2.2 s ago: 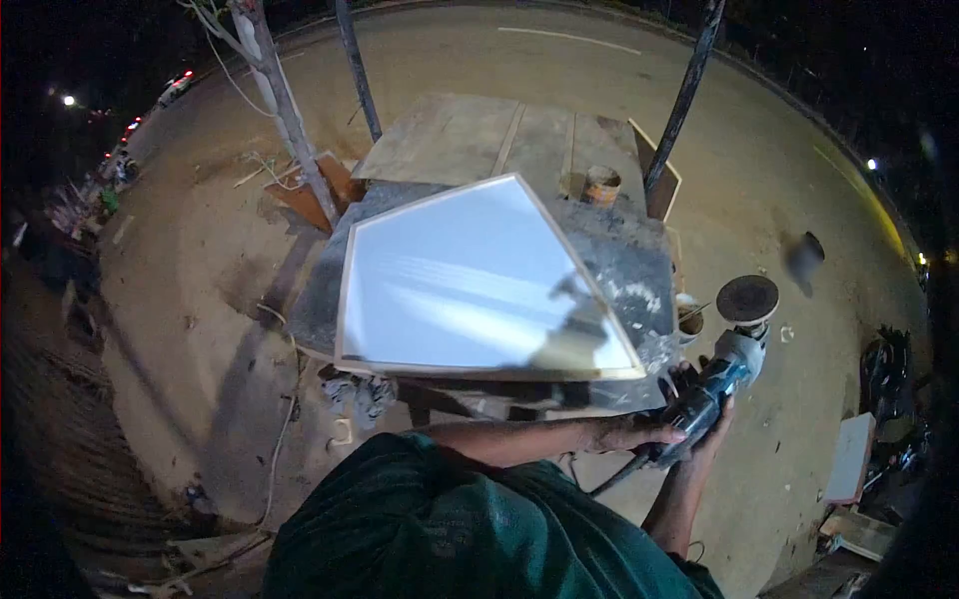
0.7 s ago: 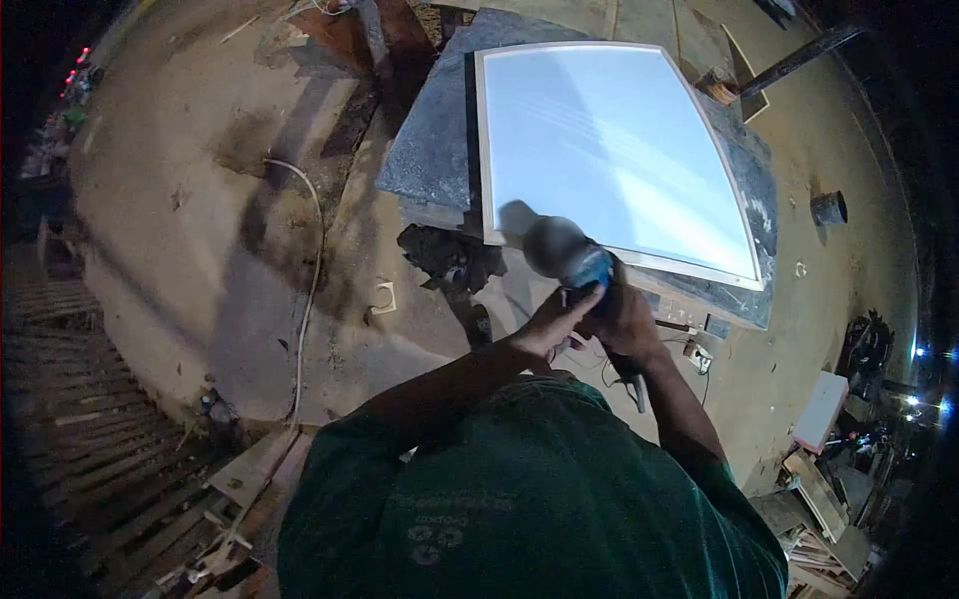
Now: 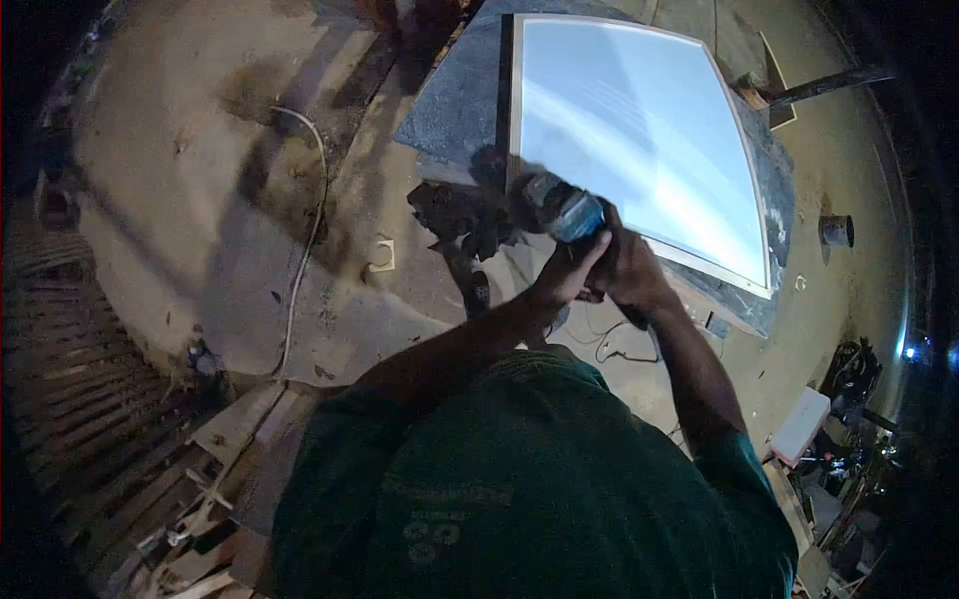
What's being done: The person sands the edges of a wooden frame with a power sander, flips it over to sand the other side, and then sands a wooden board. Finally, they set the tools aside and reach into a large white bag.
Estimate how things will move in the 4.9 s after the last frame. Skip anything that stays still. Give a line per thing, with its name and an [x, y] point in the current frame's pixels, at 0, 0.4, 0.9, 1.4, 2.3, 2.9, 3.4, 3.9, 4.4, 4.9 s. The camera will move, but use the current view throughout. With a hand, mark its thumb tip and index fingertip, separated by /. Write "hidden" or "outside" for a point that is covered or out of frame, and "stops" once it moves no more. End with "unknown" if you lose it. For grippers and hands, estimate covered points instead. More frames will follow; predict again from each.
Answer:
blue corded power sander: [577, 217] [562, 209] [560, 186] [647, 261] [674, 274] [692, 286] [720, 296] [765, 325] [783, 329] [812, 332]
left hand: [604, 233]/[599, 237] [601, 217]/[596, 220] [595, 196]/[589, 206] [674, 288]/[657, 297] [606, 271]/[596, 236] [530, 258]/[526, 204] [553, 256]/[535, 205] [584, 257]/[563, 206] [566, 248]/[562, 201] [562, 248]/[545, 204]
right hand: [584, 263]/[599, 204] [586, 244]/[585, 182] [579, 222]/[580, 171] [645, 301]/[665, 255] [664, 320]/[693, 281] [675, 322]/[698, 300] [707, 333]/[733, 306] [752, 349]/[773, 332] [772, 354]/[792, 336] [800, 338]/[809, 326]

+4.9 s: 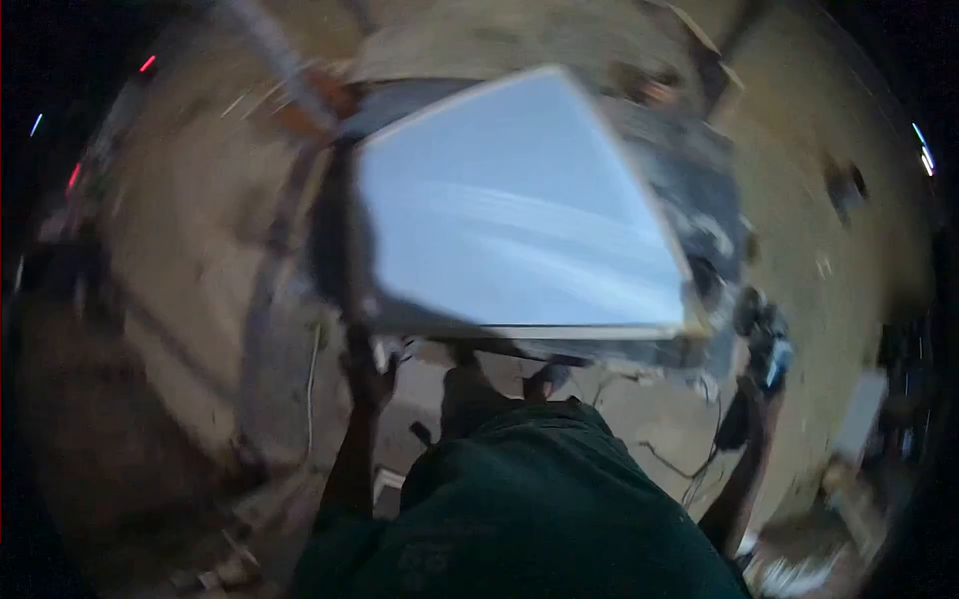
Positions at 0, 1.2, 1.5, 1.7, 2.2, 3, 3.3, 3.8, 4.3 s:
blue corded power sander: [767, 362] [364, 249] [363, 249] [359, 295] [357, 157] [352, 150] [368, 126] [404, 108] [539, 74]
left hand: [396, 355]/[364, 325] [348, 395]/[334, 390] [341, 392]/[331, 388] [342, 382]/[335, 379] [352, 322]/[355, 319] [350, 323]/[354, 321] [342, 311]/[338, 309] [354, 214]/[330, 193] [362, 214]/[337, 195]
right hand: [745, 378]/[764, 354] [383, 275]/[370, 244] [387, 270]/[365, 238] [385, 304]/[356, 274] [379, 173]/[367, 141] [366, 170]/[359, 136] [382, 148]/[380, 112] [417, 133]/[421, 97] [536, 101]/[546, 79]

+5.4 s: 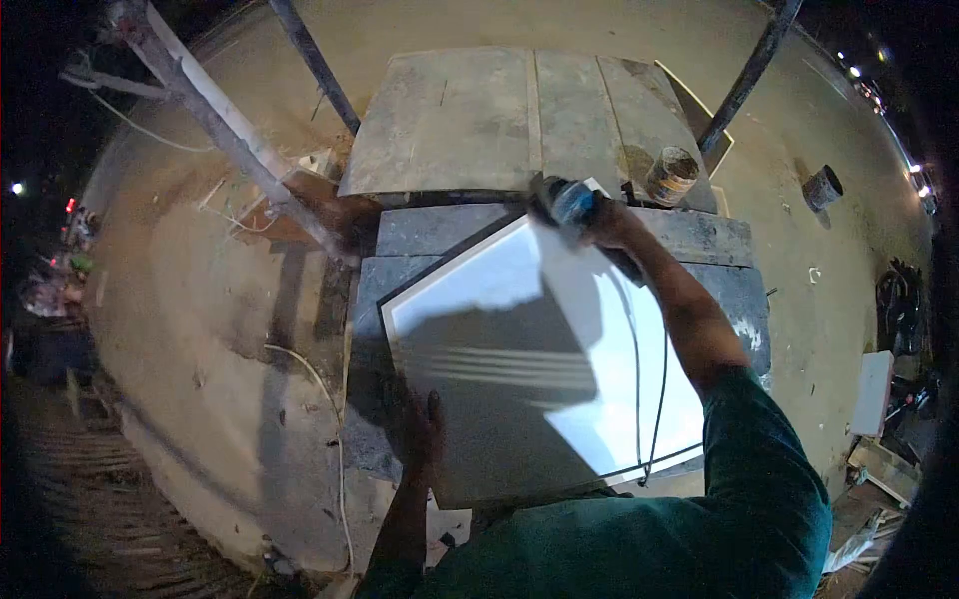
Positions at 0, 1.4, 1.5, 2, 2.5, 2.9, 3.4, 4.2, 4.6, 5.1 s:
blue corded power sander: [572, 205] [646, 218] [661, 237] [748, 501] [752, 545] [777, 523] [776, 512] [771, 522] [761, 530] [736, 543]
wood-framed white panel: [536, 353] [536, 353] [536, 353] [536, 353] [569, 349] [549, 383] [511, 368] [586, 375] [611, 324] [644, 368]
left hand: [434, 396]/[402, 374] [432, 397]/[400, 378] [428, 396]/[398, 378] [598, 460]/[602, 436] [687, 460]/[693, 448] [639, 501]/[646, 491] [503, 481]/[463, 482] [528, 468]/[483, 447] [529, 351]/[500, 314] [580, 551]/[569, 534]
right hand: [582, 241]/[588, 204] [648, 258]/[659, 222] [662, 275]/[675, 234] [723, 520]/[747, 502] [731, 558]/[752, 543] [761, 537]/[776, 519] [762, 527]/[776, 506] [756, 536]/[767, 519] [745, 547]/[755, 533] [717, 566]/[738, 531]

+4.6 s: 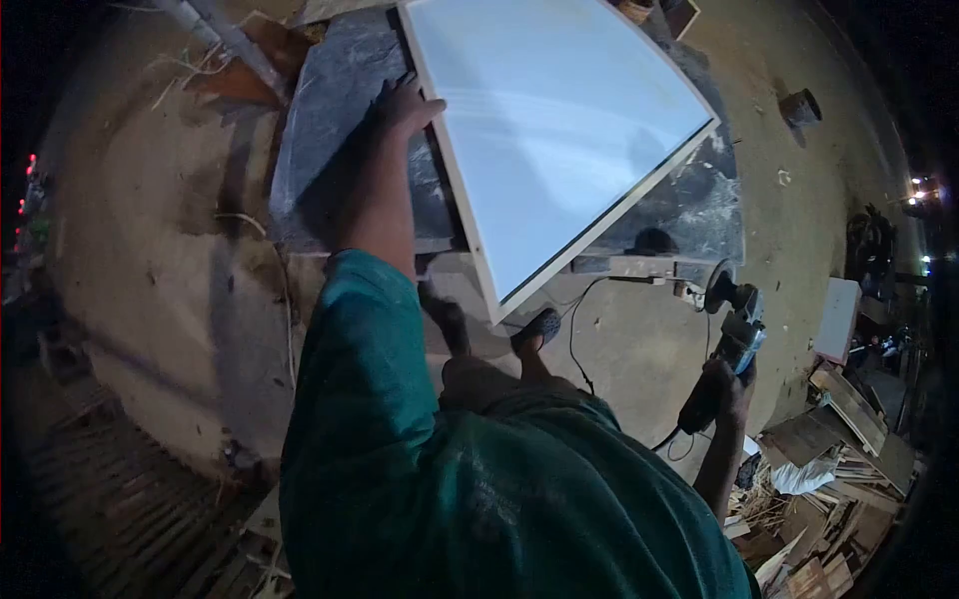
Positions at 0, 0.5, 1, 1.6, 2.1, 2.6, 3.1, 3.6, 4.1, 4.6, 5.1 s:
blue corded power sander: [739, 341] [711, 332] [593, 331] [558, 352] [527, 263] [570, 334] [650, 280] [596, 333] [719, 204] [672, 238] [750, 160]
wood-framed white panel: [542, 120] [561, 108] [549, 115] stops
left hand: [440, 105]/[413, 77] [498, 311]/[486, 295] [455, 310]/[468, 309] [413, 316]/[475, 311] [415, 318]/[475, 310] [416, 315]/[472, 309] [422, 316]/[475, 309] [427, 304]/[476, 306] [504, 318]/[495, 307] [510, 314]/[503, 304] [517, 310]/[492, 296]
right hand: [722, 361]/[731, 347] [690, 362]/[710, 318] [613, 371]/[614, 302] [588, 386]/[575, 322] [563, 309]/[545, 237] [598, 371]/[581, 303] [660, 322]/[667, 263] [615, 373]/[618, 307] [711, 235]/[719, 205] [692, 282]/[693, 218] [754, 186]/[762, 157]

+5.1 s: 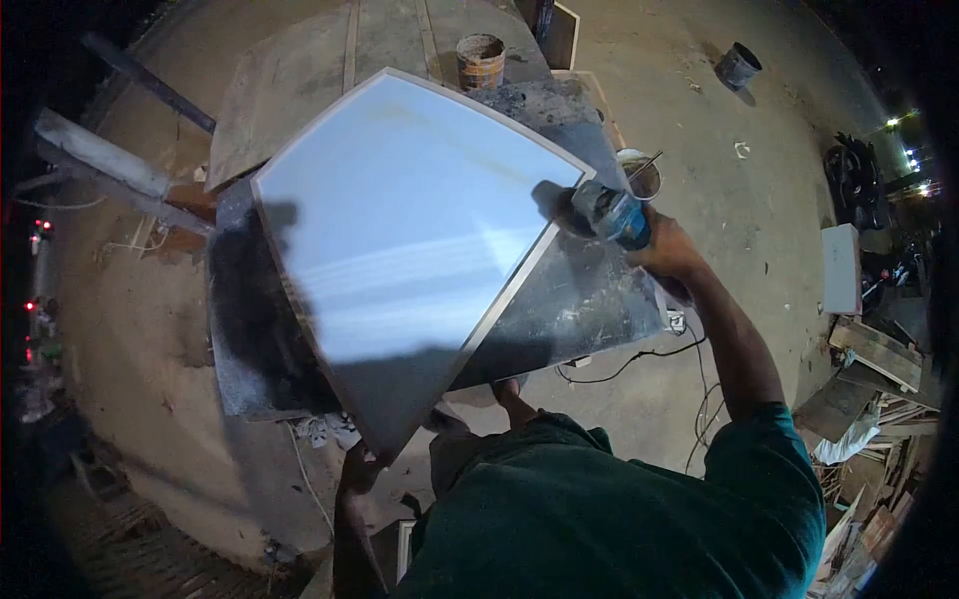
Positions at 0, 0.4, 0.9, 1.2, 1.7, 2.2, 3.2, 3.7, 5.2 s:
blue corded power sander: [622, 219] [624, 213] [488, 433] [517, 486] [586, 485] [615, 467] [635, 471] [637, 456] [606, 448]
wood-framed white panel: [408, 240] [408, 240] [408, 240] [408, 240] [408, 240] [408, 240] [392, 249] [379, 243] [203, 344]
left hand: [394, 452]/[384, 437] [393, 457]/[381, 440] [382, 461]/[384, 447] [384, 463]/[386, 448] [386, 474]/[384, 448] [370, 470]/[363, 453] [418, 416]/[427, 381] [390, 436]/[389, 402] [221, 468]/[209, 453]
right hand: [631, 252]/[641, 204] [629, 251]/[640, 205] [509, 474]/[511, 418] [503, 512]/[523, 475] [563, 510]/[589, 476] [592, 488]/[612, 462] [613, 491]/[632, 467] [616, 476]/[634, 451] [588, 469]/[606, 438]

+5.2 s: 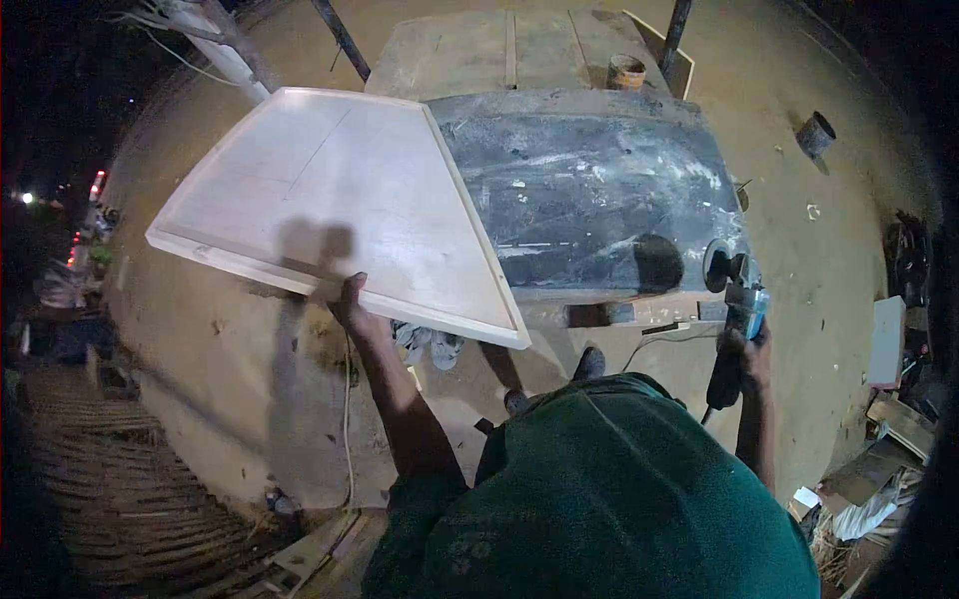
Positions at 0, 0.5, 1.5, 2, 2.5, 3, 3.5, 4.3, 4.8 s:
blue corded power sander: [745, 313] [751, 321] [798, 246] [725, 252] [566, 304] [536, 337] [510, 349] [652, 255] [661, 247]
wood-framed white panel: [348, 207] [395, 207] [505, 202] [518, 199] stops
left hand: [358, 280]/[343, 269] [370, 280]/[371, 271] [618, 245]/[634, 236] [599, 320]/[614, 319] [446, 378]/[461, 371] [434, 377]/[448, 375] [441, 367]/[457, 362] [481, 333]/[484, 331] [476, 339]/[479, 338]
right hand: [734, 330]/[742, 311] [744, 343]/[755, 324] [792, 267]/[799, 252] [724, 280]/[726, 249] [581, 342]/[581, 291] [551, 371]/[550, 320] [528, 381]/[526, 330] [647, 285]/[659, 255] [668, 279]/[676, 238]

